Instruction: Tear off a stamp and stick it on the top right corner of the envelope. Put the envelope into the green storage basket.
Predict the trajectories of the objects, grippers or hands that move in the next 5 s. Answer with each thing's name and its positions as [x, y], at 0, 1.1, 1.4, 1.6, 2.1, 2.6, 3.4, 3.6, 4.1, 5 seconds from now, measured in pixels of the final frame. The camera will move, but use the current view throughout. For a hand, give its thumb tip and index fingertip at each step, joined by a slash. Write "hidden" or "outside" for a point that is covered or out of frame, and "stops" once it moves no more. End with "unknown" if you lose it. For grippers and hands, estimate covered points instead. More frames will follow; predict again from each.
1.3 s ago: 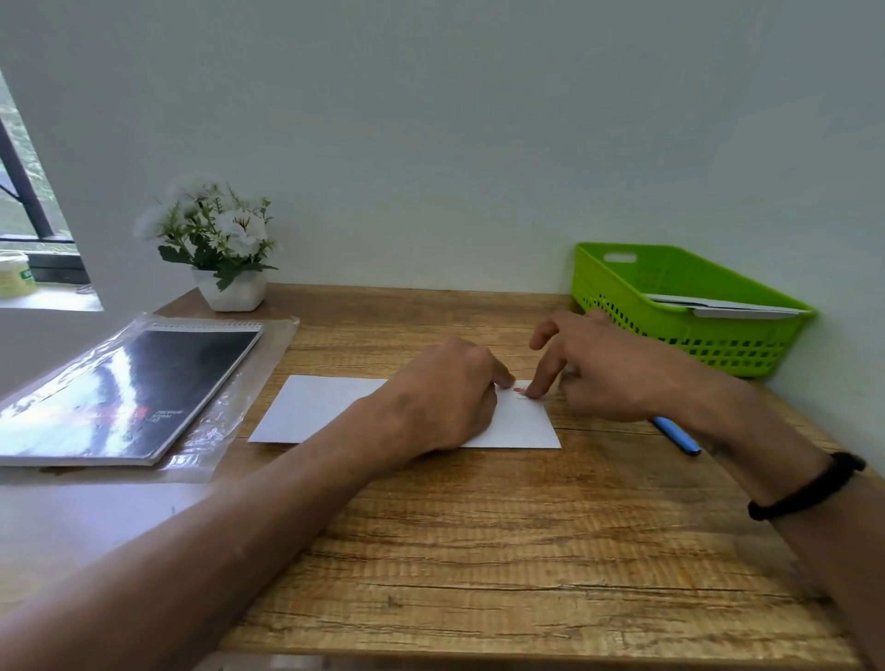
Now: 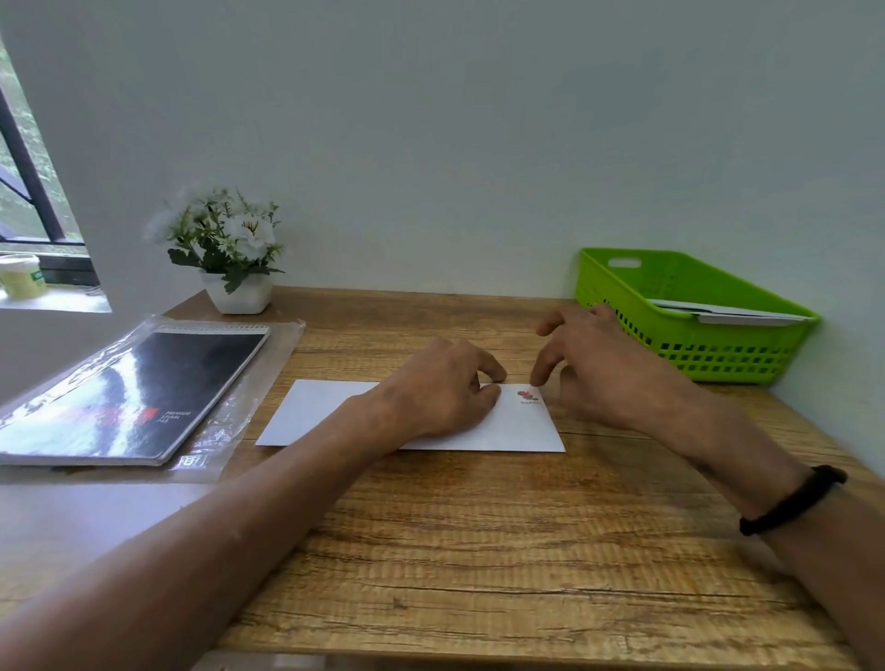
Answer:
white envelope: [412, 416] [406, 408] [383, 397] [396, 383] [522, 292] [741, 216] [745, 295] [725, 308] [712, 307] [712, 307]
blue pen: [669, 425] [669, 425] [669, 425] [669, 425] [669, 425] [669, 425] [669, 425] [669, 425] [663, 411] [560, 293]
small roll of stamps: hidden hidden [599, 382] [599, 382] [599, 382] [599, 382] [599, 382] [599, 382] [597, 377] [533, 293]
left hand: [501, 376]/[509, 363] [387, 447]/[389, 378] [387, 441]/[365, 372] [391, 391]/[374, 349] [508, 286]/[491, 275] [754, 193]/[724, 194] [784, 266]/[758, 269] [740, 282]/[725, 290] [617, 406]/[589, 320] [541, 293]/[521, 271]
right hand: [560, 379]/[522, 382] [540, 380]/[509, 379] [496, 422]/[471, 408] [433, 449]/[441, 422] [586, 403]/[602, 393] outside/[878, 280] [865, 298]/[833, 290] [854, 315]/[805, 311] [672, 447]/[692, 424] [570, 315]/[557, 309]

